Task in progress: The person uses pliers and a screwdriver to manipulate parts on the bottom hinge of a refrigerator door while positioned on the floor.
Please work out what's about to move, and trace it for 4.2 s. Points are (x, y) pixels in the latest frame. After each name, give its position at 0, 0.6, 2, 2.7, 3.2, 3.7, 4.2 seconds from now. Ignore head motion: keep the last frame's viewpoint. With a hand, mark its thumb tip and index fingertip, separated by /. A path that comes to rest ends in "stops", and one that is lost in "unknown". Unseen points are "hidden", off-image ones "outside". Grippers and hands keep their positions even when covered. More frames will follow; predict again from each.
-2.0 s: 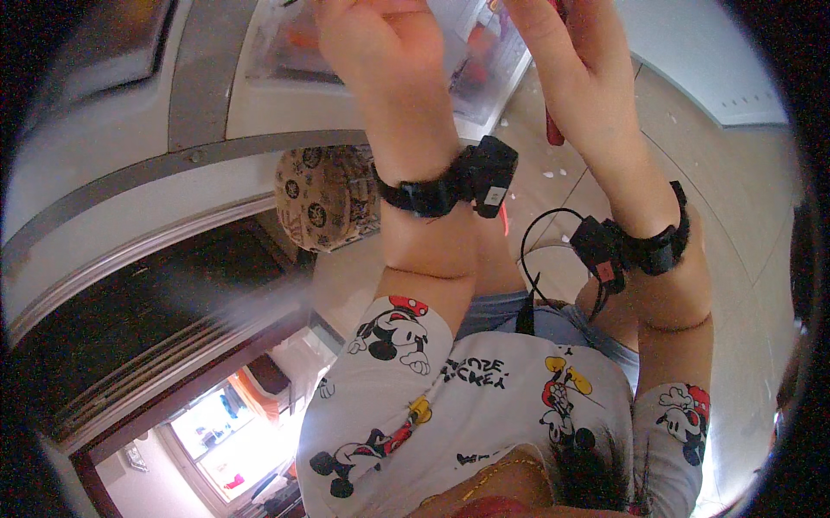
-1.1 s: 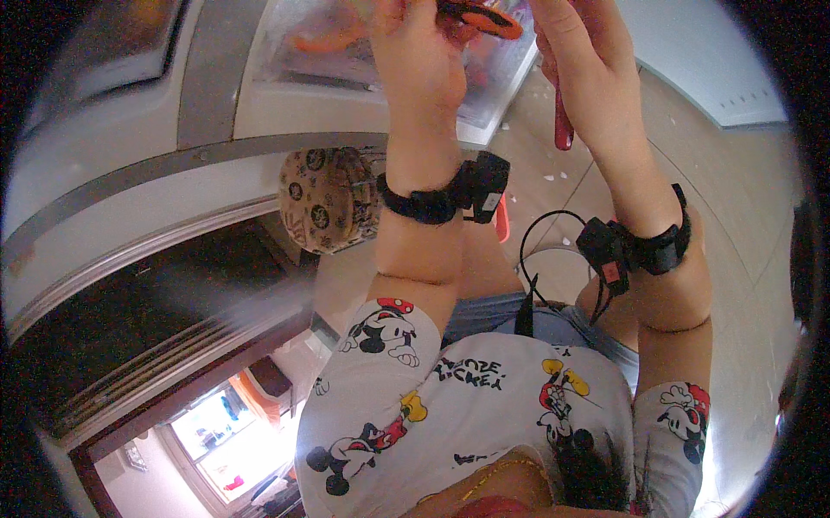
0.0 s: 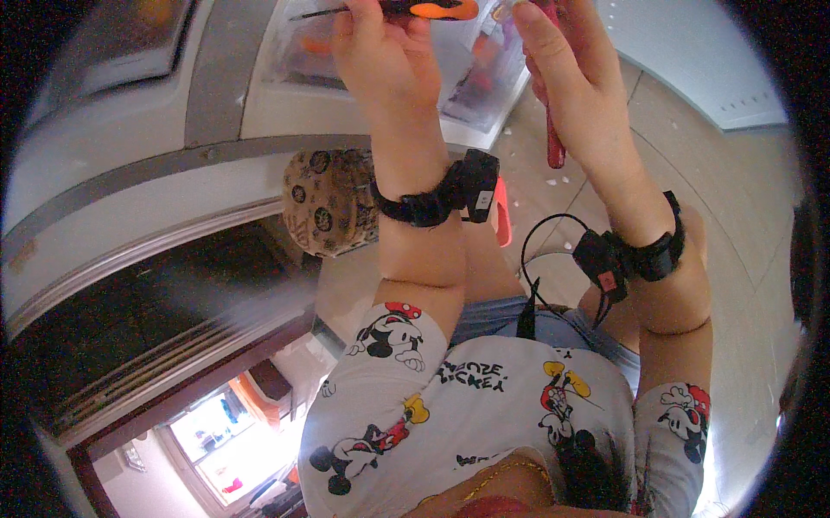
orange and black screwdriver: (396, 6) (397, 4) (418, 9) (369, 21) (359, 16) (366, 16) (357, 16)
red-handled pliers: (547, 62) (499, 99) (529, 86) (511, 96) (496, 92) (489, 104) (476, 102)
left hand: outside outside (369, 0)/outside (311, 27)/(343, 12) (309, 15)/(348, 3) (320, 8)/outside (308, 17)/(341, 11)
right hand: (518, 9)/(514, 1) (493, 52)/(471, 78) (502, 28)/(494, 54) (473, 36)/(478, 68) (468, 46)/(458, 57) (457, 35)/(459, 54) (450, 50)/(453, 76)

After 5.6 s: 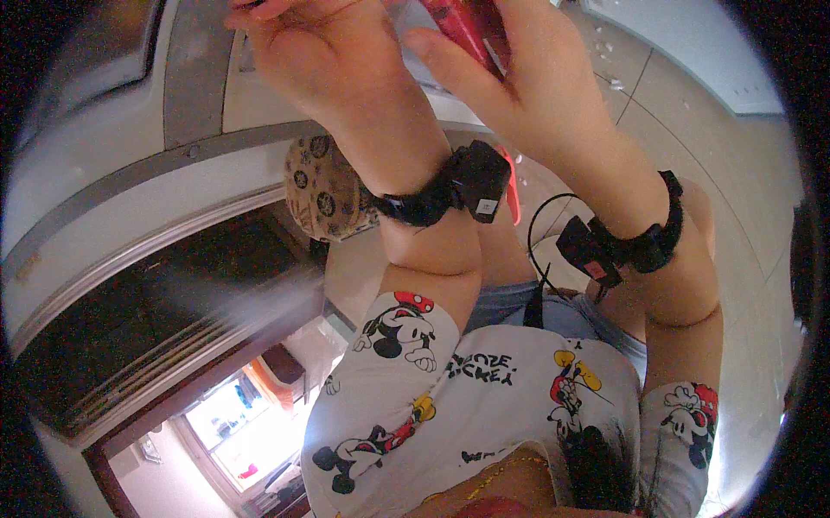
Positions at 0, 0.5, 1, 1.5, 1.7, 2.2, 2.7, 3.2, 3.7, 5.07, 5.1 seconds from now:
orange and black screwdriver: (257, 4) (266, 10) (275, 16) (285, 23) (336, 9) (307, 11) (304, 13) (306, 13) (302, 15) hidden hidden
red-handled pliers: (467, 28) (466, 22) (479, 22) (509, 26) (515, 31) (475, 80) (486, 76) (505, 72) (508, 58) (574, 55) (576, 54)
left hand: (249, 15)/outside (257, 24)/(291, 3) (269, 11)/outside (270, 11)/outside (280, 7)/outside outside outside (287, 3)/outside (290, 3)/outside outside outside
right hand: (419, 40)/outside (415, 35)/outside (424, 25)/outside (455, 20)/outside (465, 27)/outside (440, 45)/(448, 55) (455, 18)/(459, 39) (449, 19)/(459, 44) (449, 6)/(460, 32) outside outside

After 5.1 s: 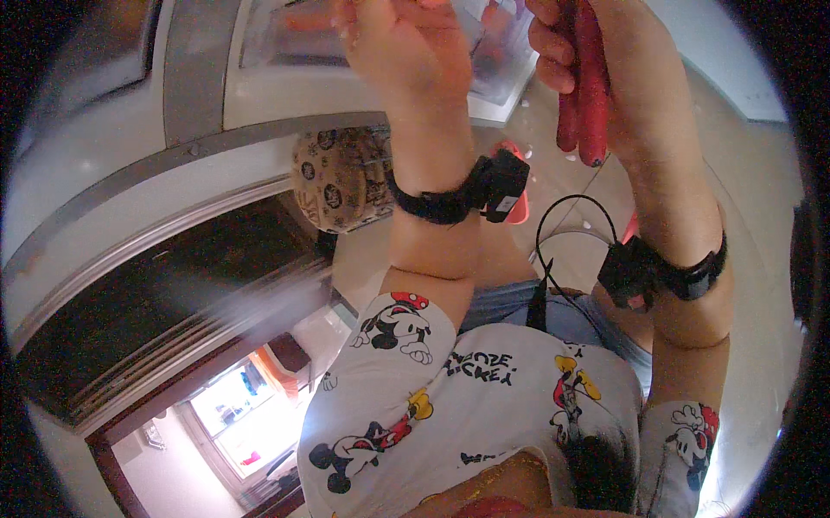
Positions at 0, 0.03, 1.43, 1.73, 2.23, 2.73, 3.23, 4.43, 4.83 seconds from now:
red-handled pliers: (582, 45) (584, 45) (523, 32) (499, 27) outside (520, 58) (501, 77) (501, 84) (483, 83)

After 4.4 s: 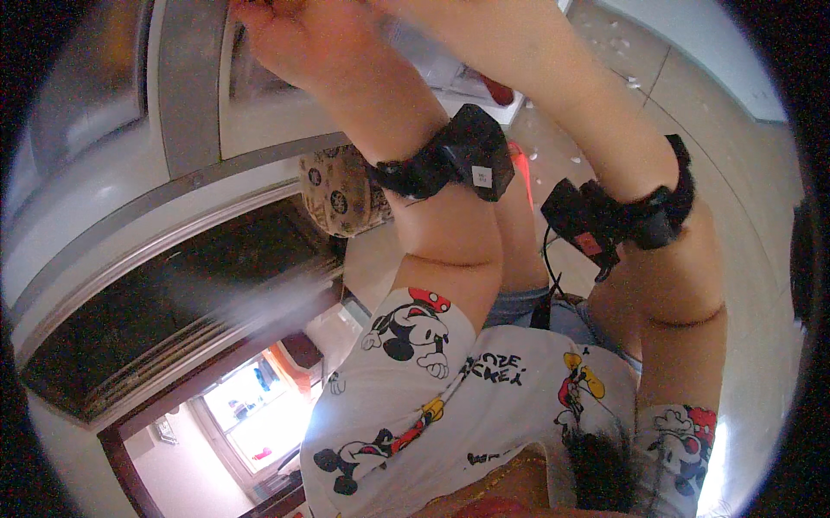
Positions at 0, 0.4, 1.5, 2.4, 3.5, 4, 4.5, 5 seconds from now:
orange and black screwdriver: (262, 3) (258, 2) (507, 55) outside hidden outside outside outside
red-handled pliers: (495, 85) (476, 85) outside (689, 33) outside (641, 20) (652, 5) (613, 24)
left hand: outside outside outside/(524, 12) outside unknown
right hand: outside outside outside (655, 11)/(665, 26) (543, 42)/(552, 29) outside outside (586, 31)/(578, 6)

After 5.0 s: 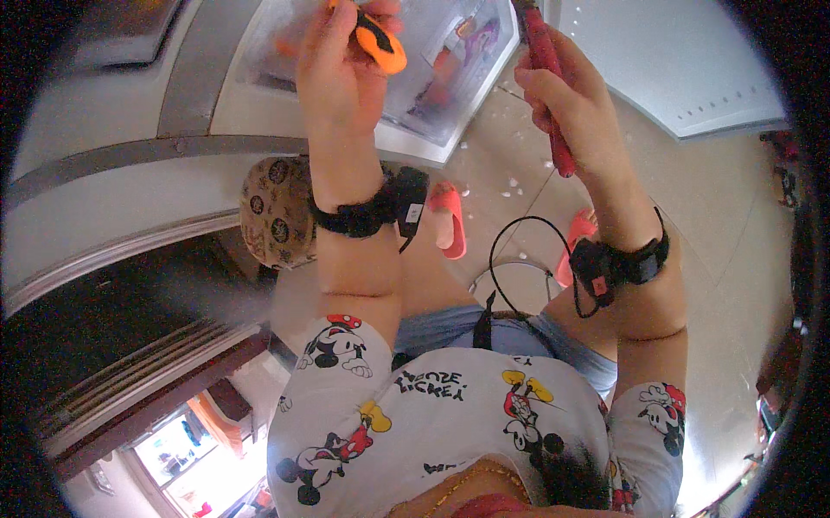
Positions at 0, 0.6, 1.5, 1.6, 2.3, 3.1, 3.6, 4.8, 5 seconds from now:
orange and black screwdriver: (364, 28) hidden hidden hidden outside (383, 17) (375, 27) (378, 28) (390, 32)
red-handled pliers: (546, 67) outside outside outside (524, 9) (476, 73) (473, 98) (486, 59) (484, 53)
left hand: (332, 10)/outside outside unknown
right hand: (522, 73)/(518, 53) (525, 14)/outside (490, 8)/outside (480, 9)/outside (496, 50)/outside (464, 123)/(474, 32) (464, 146)/(468, 58) (459, 77)/(468, 36) (461, 77)/(471, 35)

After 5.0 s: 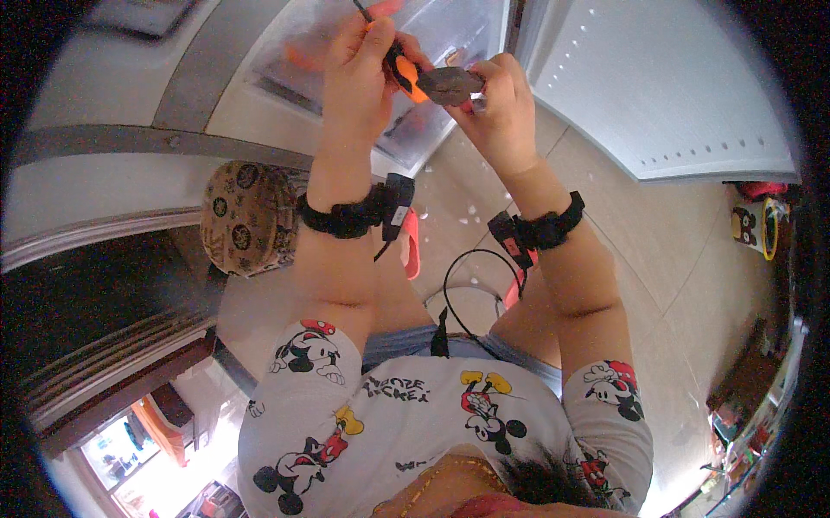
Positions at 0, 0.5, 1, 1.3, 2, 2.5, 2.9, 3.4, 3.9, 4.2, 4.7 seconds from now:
orange and black screwdriver: (393, 54) (392, 63) (429, 28) outside outside outside outside outside outside outside outside
red-handled pliers: (472, 87) (490, 93) (518, 64) (503, 47) (472, 57) (476, 50) (470, 43) (463, 45) (492, 40) (477, 41) (488, 43)
left hand: (376, 18)/(395, 8) (408, 42)/(406, 33) (426, 16)/outside outside outside outside outside outside outside outside outside
right hand: (445, 106)/(465, 70) (449, 103)/(489, 71) (490, 64)/(493, 46) (478, 45)/(474, 28) (462, 42)/(453, 42) (452, 55)/(477, 34) (451, 54)/(478, 29) (445, 62)/(473, 32) (471, 58)/(498, 29) (459, 60)/(488, 29) (468, 58)/(497, 31)

